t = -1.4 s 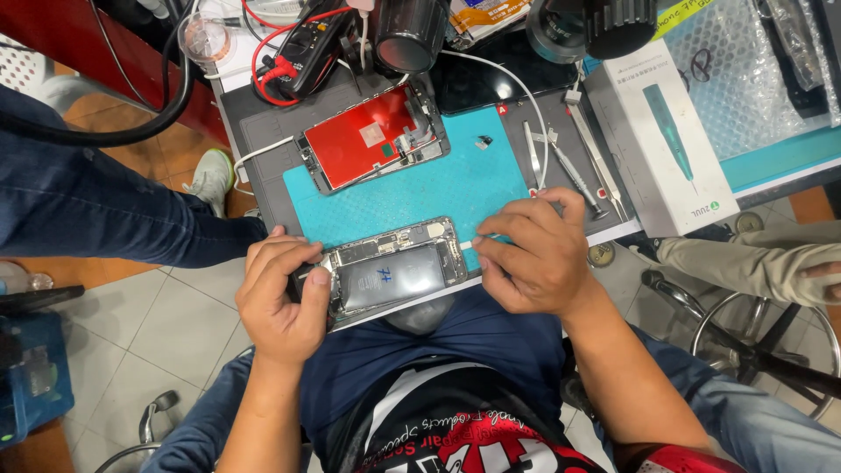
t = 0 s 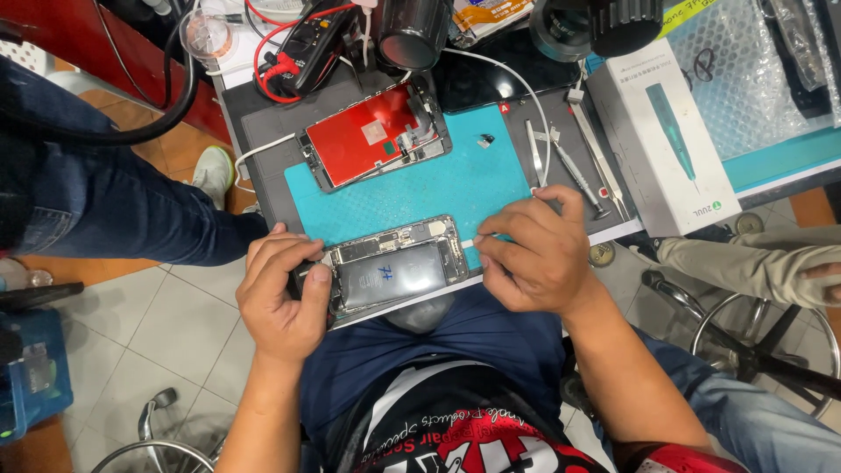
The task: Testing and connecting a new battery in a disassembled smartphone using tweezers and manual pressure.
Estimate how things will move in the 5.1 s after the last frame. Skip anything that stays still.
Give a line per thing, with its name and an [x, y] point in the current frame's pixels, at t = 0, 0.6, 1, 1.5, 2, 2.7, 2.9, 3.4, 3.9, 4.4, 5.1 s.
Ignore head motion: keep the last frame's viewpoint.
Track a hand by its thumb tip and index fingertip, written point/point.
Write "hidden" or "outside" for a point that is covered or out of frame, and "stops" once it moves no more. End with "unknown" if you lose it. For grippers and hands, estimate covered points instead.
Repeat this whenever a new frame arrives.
right hand: [483, 247]/[478, 250] [486, 247]/[479, 250] [485, 247]/[478, 250] [484, 246]/[478, 251] [485, 247]/[478, 250] [485, 247]/[478, 250] [485, 247]/[478, 250] [487, 248]/[479, 251] [492, 250]/[486, 252] [501, 245]/[496, 254] [503, 248]/[493, 252]

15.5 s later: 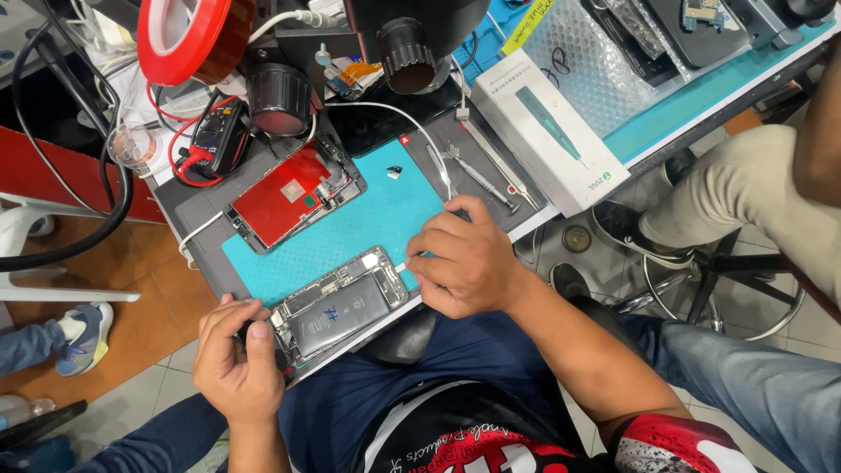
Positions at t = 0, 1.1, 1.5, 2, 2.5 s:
right hand: [421, 261]/[415, 268] [422, 265]/[411, 271] [410, 269]/[405, 272] stops

